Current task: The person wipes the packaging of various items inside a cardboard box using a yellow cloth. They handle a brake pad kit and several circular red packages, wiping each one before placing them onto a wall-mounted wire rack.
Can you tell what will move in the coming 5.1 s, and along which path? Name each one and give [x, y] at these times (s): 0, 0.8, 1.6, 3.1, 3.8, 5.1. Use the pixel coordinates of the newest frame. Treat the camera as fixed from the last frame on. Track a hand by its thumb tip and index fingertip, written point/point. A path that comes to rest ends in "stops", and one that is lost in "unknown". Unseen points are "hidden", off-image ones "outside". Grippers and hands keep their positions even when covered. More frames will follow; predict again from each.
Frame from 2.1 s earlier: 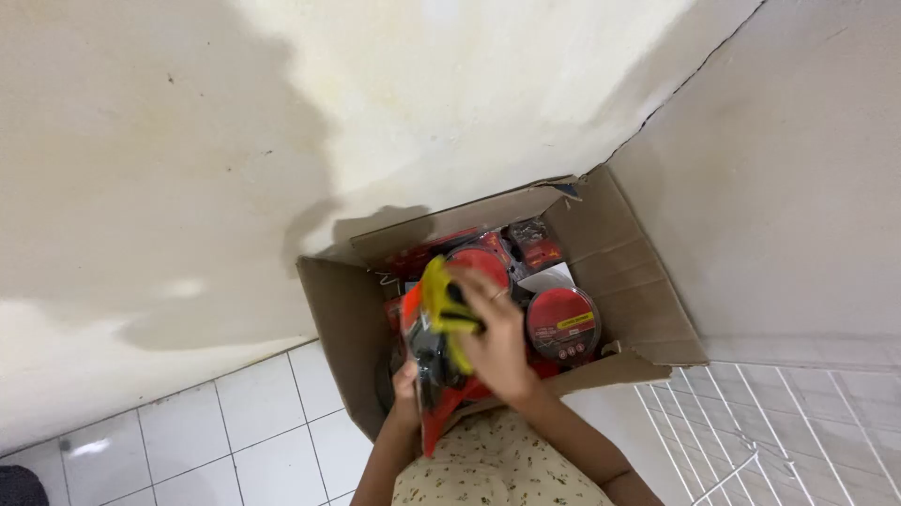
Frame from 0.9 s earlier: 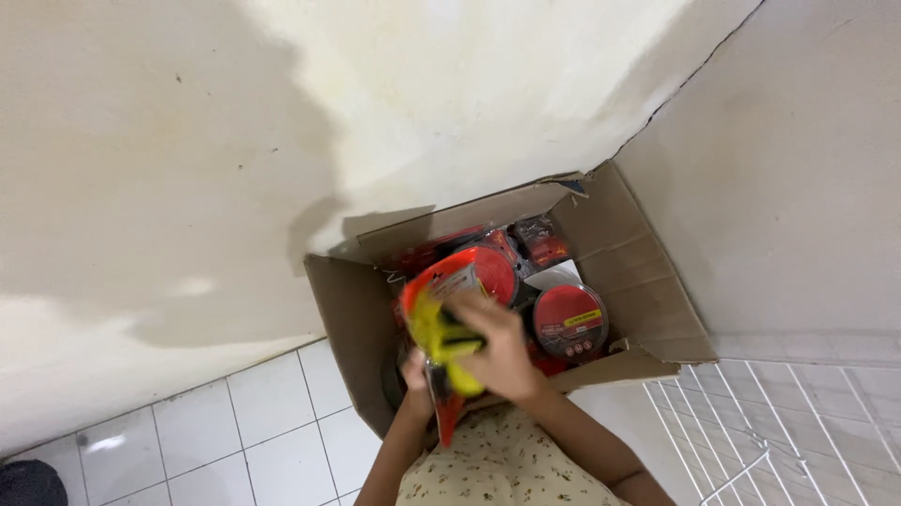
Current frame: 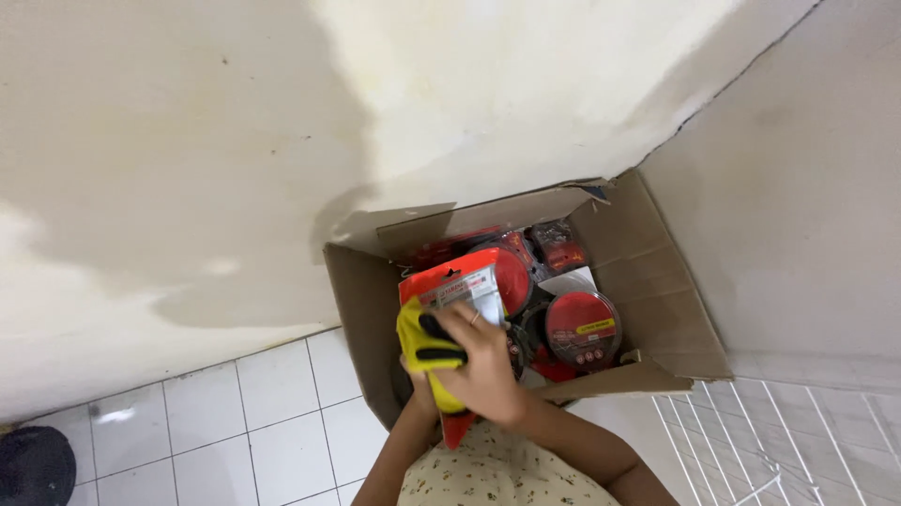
yellow cloth with black trim: [428, 351] [437, 390] [469, 387] [423, 339] [430, 307] [447, 303]
red and silver brake pad kit packet: [459, 342] [363, 331] [365, 338] [436, 334] [438, 342] [413, 351]
left hand: [389, 338]/[419, 318] [288, 354]/[367, 267] [286, 362]/[370, 268] [404, 332]/[433, 316] [402, 350]/[414, 333] [356, 355]/[400, 321]
right hand: [427, 356]/[429, 316] [450, 404]/[432, 362] [461, 393]/[465, 366] [428, 346]/[423, 303] [441, 308]/[441, 273] [450, 305]/[453, 265]

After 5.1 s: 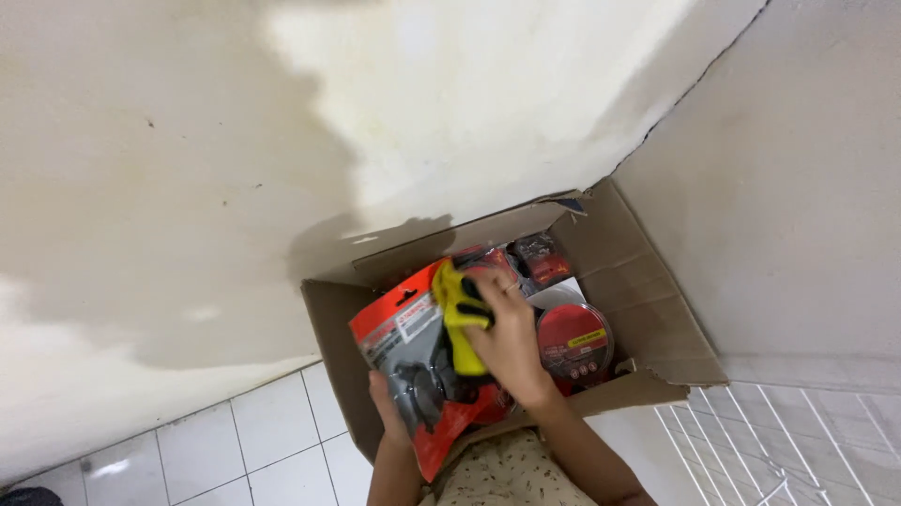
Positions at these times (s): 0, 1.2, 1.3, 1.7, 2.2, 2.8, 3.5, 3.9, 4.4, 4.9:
yellow cloth with black trim: [462, 315] [424, 318] [423, 331] [413, 361] [437, 331] [466, 309] [463, 313] [467, 328] [432, 355] [425, 407]
red and silver brake pad kit packet: [427, 365] [441, 373] [447, 377] [461, 374] [449, 373] [443, 364] [435, 363] [424, 359] [460, 352] [447, 337]
left hand: [369, 371]/[412, 335] [390, 346]/[439, 338] [387, 347]/[437, 338] [401, 342]/[440, 331] [396, 353]/[451, 346] [390, 356]/[450, 332] [382, 372]/[439, 335] [355, 354]/[407, 319] [400, 330]/[445, 325] [377, 325]/[441, 293]
right hand: [465, 318]/[466, 277] [457, 327]/[415, 301] [455, 341]/[420, 319] [430, 373]/[404, 330] [452, 333]/[429, 316] [477, 318]/[458, 279] [479, 326]/[458, 281] [484, 338]/[464, 308] [452, 364]/[424, 327] [434, 412]/[424, 378]

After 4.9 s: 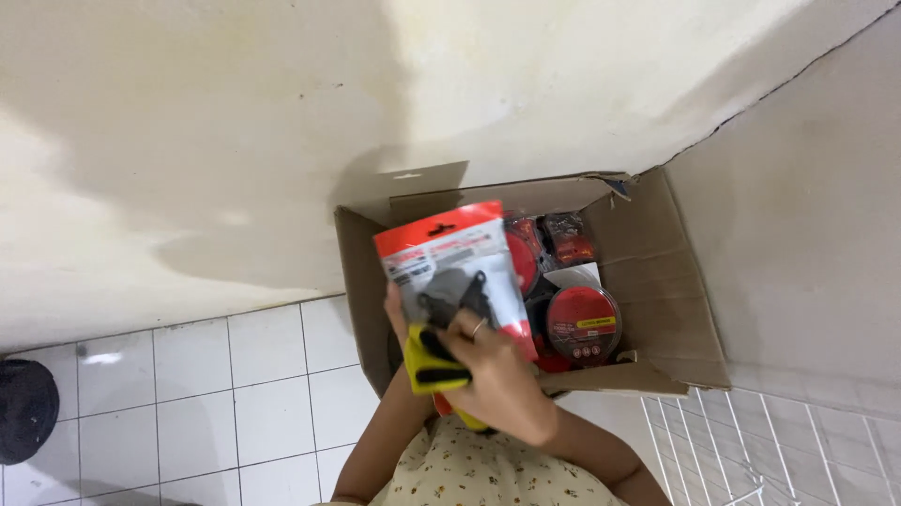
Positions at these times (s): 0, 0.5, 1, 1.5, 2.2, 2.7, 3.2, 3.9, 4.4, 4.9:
yellow cloth with black trim: [436, 365] [445, 405] [485, 366] [470, 317] [568, 271] [598, 288] stops
red and silver brake pad kit packet: [456, 299] [416, 287] [388, 291] [412, 296] [433, 313] [595, 369] outside hidden hidden hidden
left hand: [385, 280]/[453, 254] [343, 298]/[423, 238] [311, 305]/[385, 232] [358, 304]/[404, 271] [369, 303]/[384, 277] unknown
right hand: [439, 372]/[433, 337] [451, 411]/[434, 376] [477, 363]/[480, 338] [470, 327]/[480, 298] [534, 287]/[556, 258] unknown

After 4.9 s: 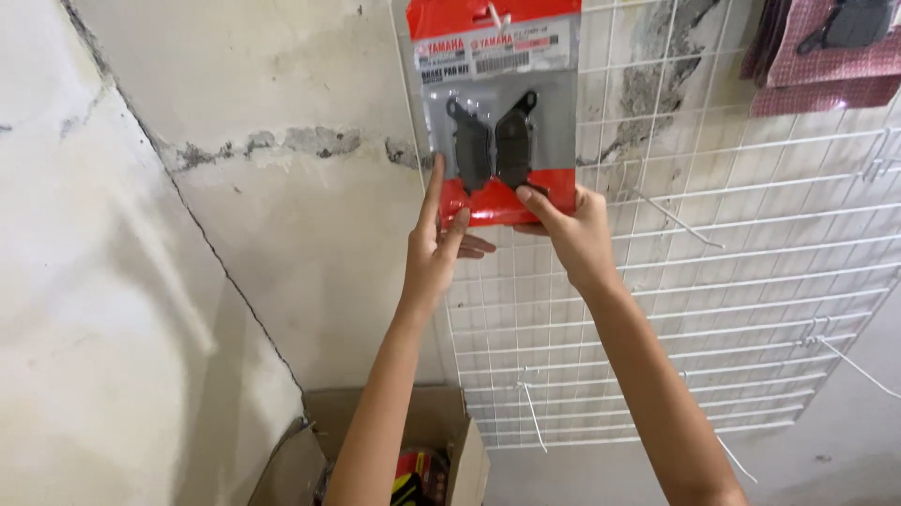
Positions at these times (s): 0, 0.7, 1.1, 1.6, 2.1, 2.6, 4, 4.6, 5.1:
yellow cloth with black trim: [404, 488] [404, 488] outside outside outside outside outside outside outside
red and silver brake pad kit packet: [498, 112] [503, 182] hidden hidden hidden hidden hidden hidden hidden
left hand: [466, 209]/[434, 158] [324, 294]/[341, 287] outside outside outside outside outside outside outside
right hand: [526, 189]/[522, 190] [381, 288]/[374, 305] outside/[276, 499] outside/[311, 501] outside outside outside outside outside

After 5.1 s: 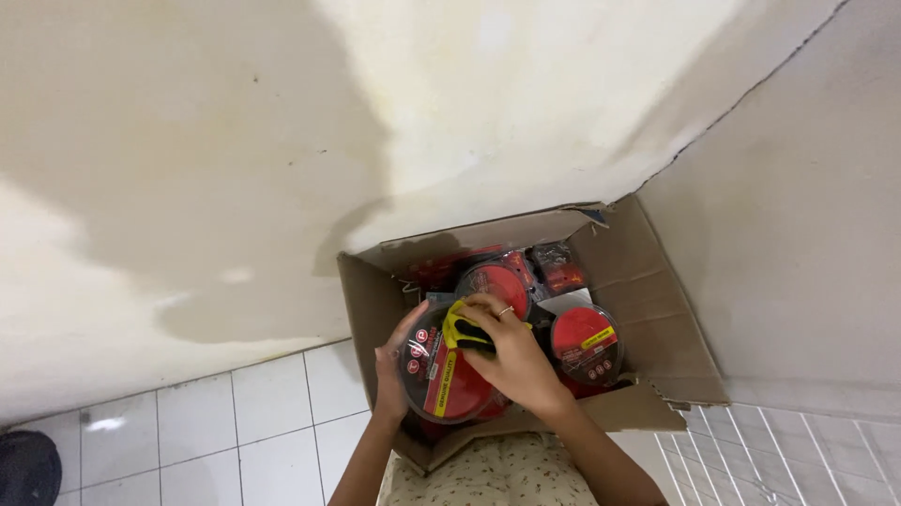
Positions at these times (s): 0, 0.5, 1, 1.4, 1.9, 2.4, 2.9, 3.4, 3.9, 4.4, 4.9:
yellow cloth with black trim: [469, 327] [435, 366] [449, 389] [433, 379] [434, 343] [417, 402] [419, 397] [419, 393] [417, 387] [428, 378] [442, 344]
round red and black package: [446, 363] [446, 353] [441, 355] [442, 364] [445, 369] [435, 355] [435, 348] [433, 346] [433, 347] [439, 356] [456, 350]
left hand: [373, 344]/[421, 306] [368, 337]/[419, 302] [368, 332]/[412, 303] [381, 334]/[422, 309] [384, 346]/[421, 321] [369, 338]/[409, 310] [366, 336]/[405, 307] [364, 333]/[402, 305] [375, 333]/[406, 309] [377, 332]/[414, 315] [394, 332]/[429, 311]
right hand: [465, 354]/[459, 311] [437, 388]/[418, 356] [459, 411]/[442, 373] [437, 396]/[414, 371] [436, 358]/[426, 317] [420, 422]/[399, 385] [415, 415]/[402, 380] [415, 415]/[402, 376] [419, 408]/[402, 370] [433, 400]/[419, 359] [442, 364]/[440, 325]

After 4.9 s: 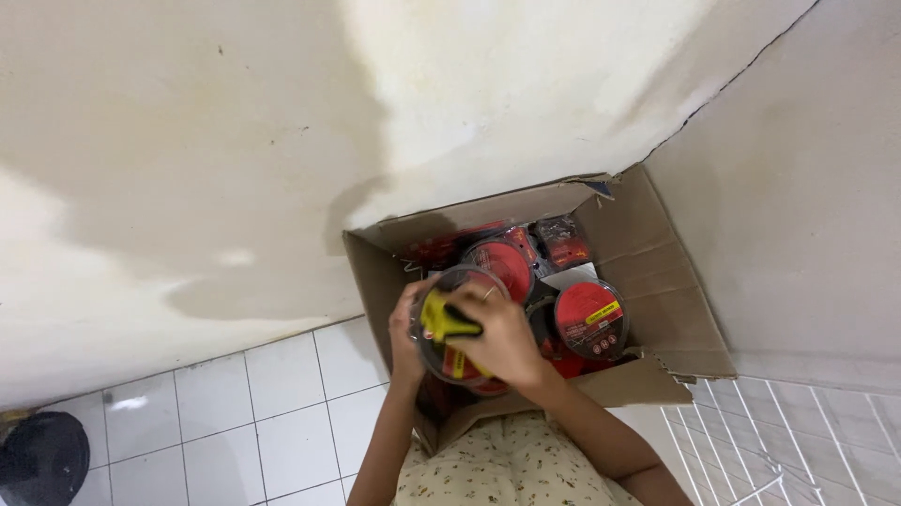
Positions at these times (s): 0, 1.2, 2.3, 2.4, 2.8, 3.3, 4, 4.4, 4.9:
yellow cloth with black trim: [448, 319] [463, 313] [439, 332] [463, 307] [464, 306] [458, 318] [475, 304] [472, 301] [475, 323]
round red and black package: [462, 325] [458, 333] [456, 339] [455, 339] [454, 338] [456, 341] [438, 329] [433, 329] [425, 324]
left hand: [398, 308]/[434, 286] [393, 308]/[432, 286] [401, 318]/[436, 288] [395, 320]/[432, 287] [396, 318]/[431, 287] [387, 324]/[430, 287] [361, 327]/[398, 287] [361, 328]/[399, 288] [347, 337]/[378, 290]
right hand: [448, 340]/[446, 300] [460, 327]/[463, 289] [443, 352]/[442, 311] [459, 320]/[467, 282] [458, 317]/[466, 286] [457, 327]/[464, 293] [470, 319]/[473, 283] [471, 318]/[471, 284] [474, 340]/[473, 305]

